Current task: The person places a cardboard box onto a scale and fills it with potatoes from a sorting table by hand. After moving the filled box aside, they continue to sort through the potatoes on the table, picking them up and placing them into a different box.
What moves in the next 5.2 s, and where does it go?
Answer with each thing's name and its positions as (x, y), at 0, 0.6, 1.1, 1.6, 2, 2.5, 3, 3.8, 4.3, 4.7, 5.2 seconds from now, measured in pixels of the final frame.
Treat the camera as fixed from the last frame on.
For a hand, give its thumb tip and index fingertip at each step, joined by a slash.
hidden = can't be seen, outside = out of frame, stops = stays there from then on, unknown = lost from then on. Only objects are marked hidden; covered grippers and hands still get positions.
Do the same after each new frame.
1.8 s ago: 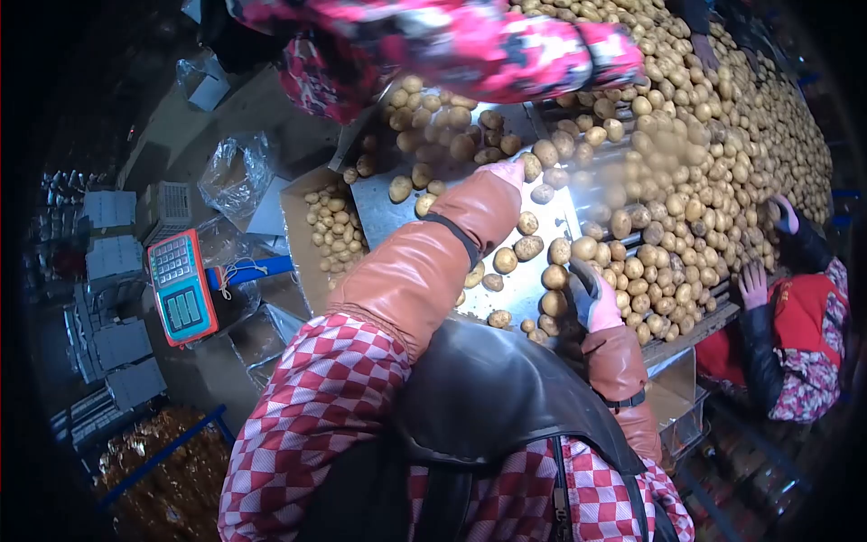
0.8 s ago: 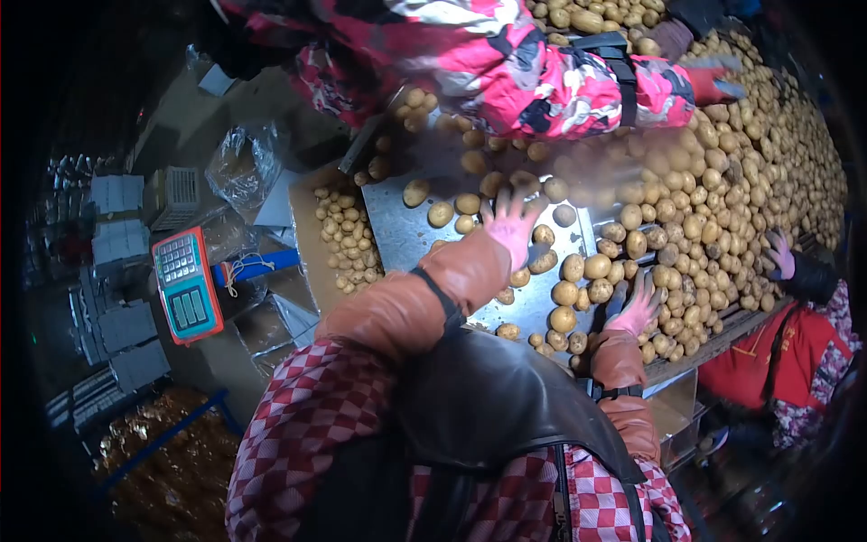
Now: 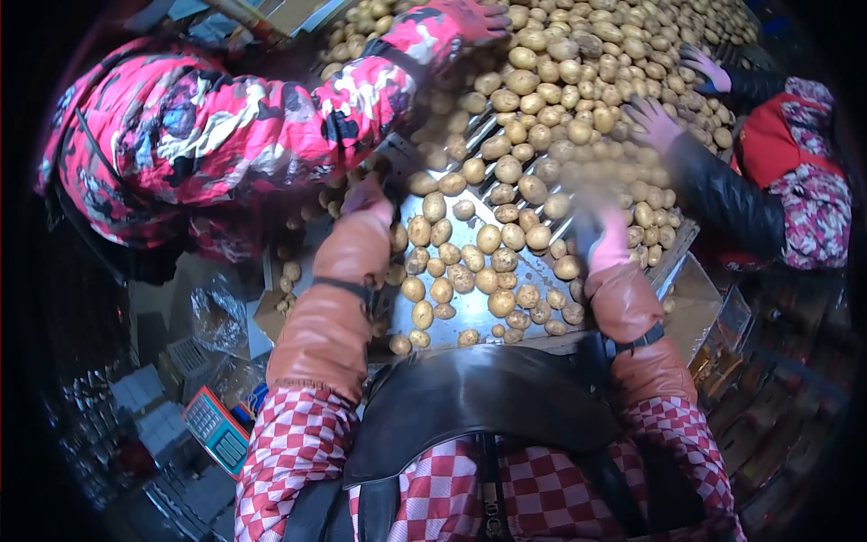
handful of yellow potatoes: hidden hidden hidden hidden hidden hidden hidden hidden hidden (565, 197) (316, 366)
left hand: (387, 190)/(382, 175) (416, 205)/(411, 196) (458, 239)/(446, 249) (446, 177)/(452, 147) (427, 226)/(423, 211) (348, 291)/(347, 276) (509, 294)/(523, 262) (511, 277)/(511, 258) (478, 266)/(480, 254) (417, 294)/(444, 279) (307, 359)/(311, 335)
right hand: (581, 212)/(583, 192) (539, 271)/(532, 251) (511, 183)/(501, 152) (539, 259)/(531, 235) (583, 233)/(585, 213) (513, 237)/(517, 202) (601, 233)/(598, 216) (585, 195)/(574, 171) (588, 192)/(573, 170) (550, 198)/(554, 178) (466, 314)/(471, 287)

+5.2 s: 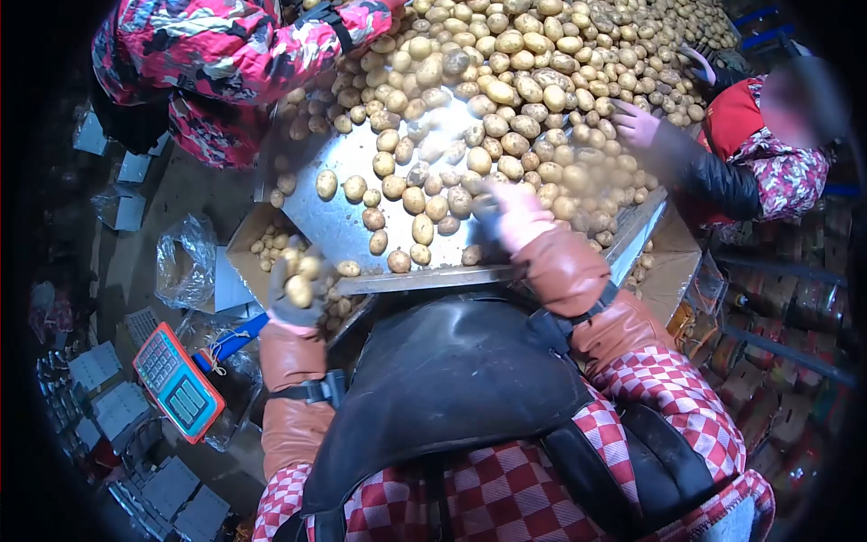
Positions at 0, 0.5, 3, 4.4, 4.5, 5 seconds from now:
left hand: (293, 264)/(300, 243) (398, 218)/(396, 202) (297, 326)/(290, 312) (328, 234)/(323, 214) (354, 200)/(348, 180) (389, 182)/(383, 164)
right hand: (481, 209)/(485, 186) (549, 197)/(557, 184) (536, 168)/(515, 168) (564, 191)/(570, 162) (564, 191)/(573, 162) (569, 200)/(582, 167)

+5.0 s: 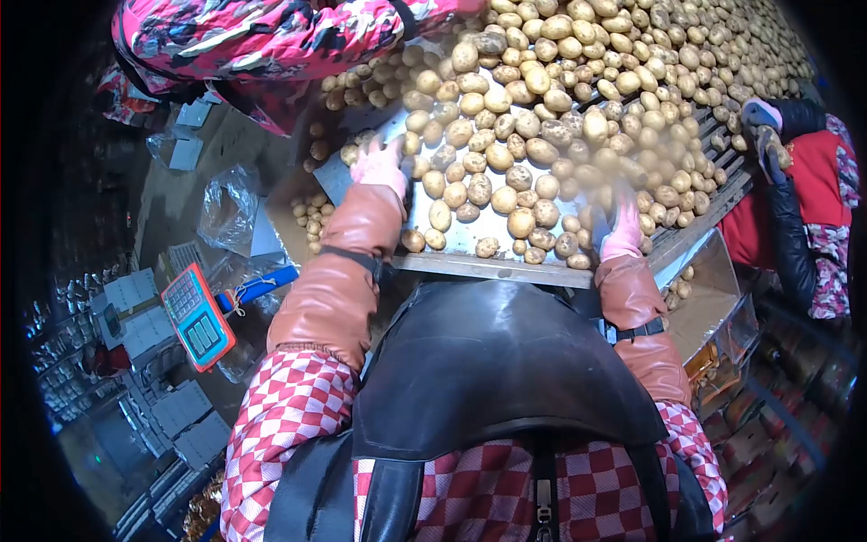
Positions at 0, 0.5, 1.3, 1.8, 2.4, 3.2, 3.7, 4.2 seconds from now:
left hand: (415, 162)/(412, 143) (499, 168)/(477, 139) (487, 222)/(503, 202) (487, 153)/(492, 139) (502, 144)/(507, 133) (385, 211)/(381, 184) (421, 157)/(419, 142) (530, 81)/(524, 61)
right hand: (601, 208)/(620, 176) (596, 205)/(615, 173) (551, 185)/(548, 170) (635, 204)/(603, 200) (602, 229)/(596, 203) (454, 163)/(445, 158) (543, 110)/(541, 106) (559, 114)/(570, 86)

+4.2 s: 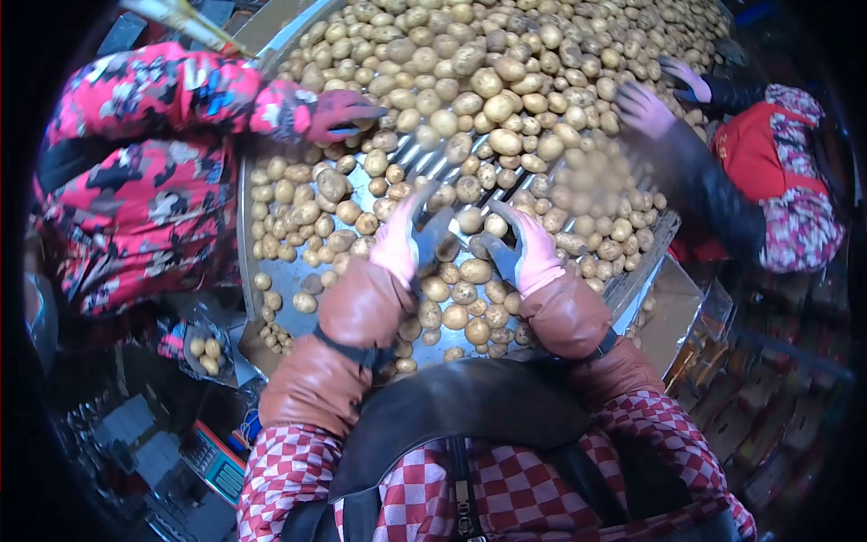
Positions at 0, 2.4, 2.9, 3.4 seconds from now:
handful of pale potatoes: hidden (429, 270) (442, 306) (434, 306)
left hand: (449, 215)/(437, 183) (440, 275)/(451, 246) (461, 314)/(464, 296) (457, 316)/(460, 298)
right hand: (485, 242)/(491, 207) (470, 263)/(448, 232) (480, 220)/(492, 189) (654, 232)/(662, 211)

